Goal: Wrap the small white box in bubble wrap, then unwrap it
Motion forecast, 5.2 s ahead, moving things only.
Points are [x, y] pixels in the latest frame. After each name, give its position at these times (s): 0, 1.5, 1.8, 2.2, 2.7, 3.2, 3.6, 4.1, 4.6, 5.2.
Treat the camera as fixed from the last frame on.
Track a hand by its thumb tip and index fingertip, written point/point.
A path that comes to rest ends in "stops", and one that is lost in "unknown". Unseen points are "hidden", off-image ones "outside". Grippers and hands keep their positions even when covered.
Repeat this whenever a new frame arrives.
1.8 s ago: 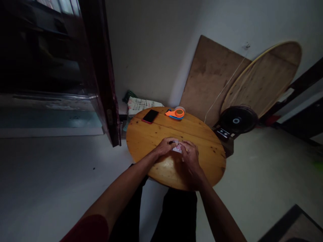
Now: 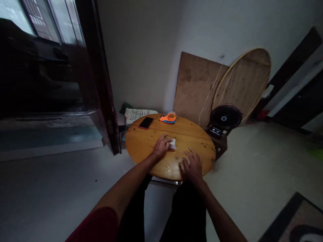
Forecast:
right hand: [185, 159]/[185, 153] [209, 193]/[215, 202] [214, 200]/[222, 211] [225, 207]/[227, 216] [217, 195]/[214, 193] [190, 186]/[187, 181] [174, 178]/[172, 171] [164, 175]/[164, 166] [150, 178]/[149, 168] [160, 188]/[159, 182]

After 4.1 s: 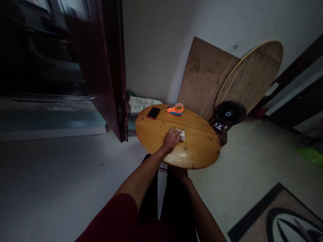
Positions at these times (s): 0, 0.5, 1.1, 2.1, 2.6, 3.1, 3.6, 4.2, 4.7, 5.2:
right hand: [171, 163]/[171, 155] [159, 165]/[157, 156] [168, 174]/[167, 169] [184, 178]/[179, 175] [187, 129]/[186, 125] [183, 128]/[181, 129] [183, 137]/[181, 133] [184, 137]/[182, 136] [186, 137]/[185, 134] [184, 138]/[183, 133]

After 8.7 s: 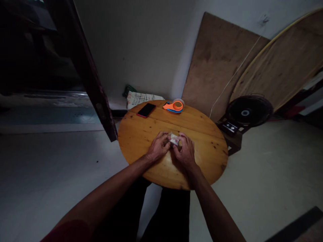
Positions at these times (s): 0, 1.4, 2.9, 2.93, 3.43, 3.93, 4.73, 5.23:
left hand: [169, 143]/[171, 140] [170, 144]/[171, 143] [171, 146]/[173, 142] [171, 146]/[173, 142] [172, 147]/[179, 140] [173, 148]/[179, 138] [175, 150]/[172, 129] [175, 145]/[174, 135]
right hand: [175, 145]/[176, 139] [176, 144]/[176, 140] [181, 142]/[178, 142] [181, 142]/[179, 142] [177, 144]/[178, 139] [181, 141]/[179, 141] [188, 125]/[186, 126] [187, 114]/[187, 116]

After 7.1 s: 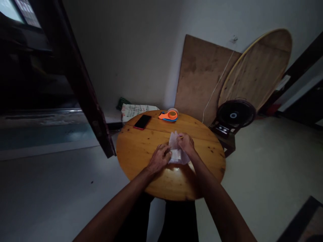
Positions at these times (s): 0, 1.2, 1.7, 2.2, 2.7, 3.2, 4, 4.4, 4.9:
bubble wrap sheet: [177, 149] [178, 148] [178, 148] [173, 144] [172, 145] [173, 144] [170, 152] stops
left hand: [171, 153]/[173, 149] [175, 142]/[169, 142] [167, 141]/[163, 142] [158, 140]/[158, 141] [158, 138]/[159, 135] [165, 147]/[167, 148] [167, 162]/[169, 153] [164, 162]/[166, 150] [163, 160]/[165, 152]
right hand: [177, 138]/[177, 137] [185, 136]/[183, 139] [184, 136]/[183, 139] [186, 136]/[185, 139] [185, 136]/[183, 138] [185, 136]/[183, 138] [185, 138]/[185, 135] [184, 139]/[183, 136] [185, 140]/[186, 135]

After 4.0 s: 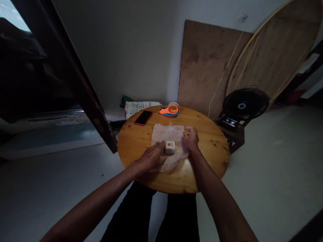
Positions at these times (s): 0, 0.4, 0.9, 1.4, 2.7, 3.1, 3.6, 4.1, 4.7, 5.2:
small white box: [170, 147] [170, 147] [170, 147] [170, 147] [170, 147] [169, 144] [183, 140] [201, 148] stops
bubble wrap sheet: [170, 146] [170, 145] [172, 146] [172, 144] [170, 148] [163, 144] [166, 144] [167, 146] stops
left hand: [165, 156]/[168, 147] [162, 156]/[165, 145] [161, 154]/[164, 146] [163, 152]/[164, 147] [173, 164]/[166, 138] [172, 167]/[166, 139] [171, 163]/[170, 144] [173, 164]/[170, 148] [173, 164]/[170, 147] [173, 164]/[169, 144]
right hand: [185, 132]/[186, 129] [184, 133]/[183, 130] [185, 135]/[187, 129] [186, 134]/[187, 129] [187, 131]/[187, 126] [168, 149]/[166, 138] [184, 143]/[187, 138] [196, 147]/[195, 141] [177, 149]/[178, 145] [177, 151]/[179, 144]

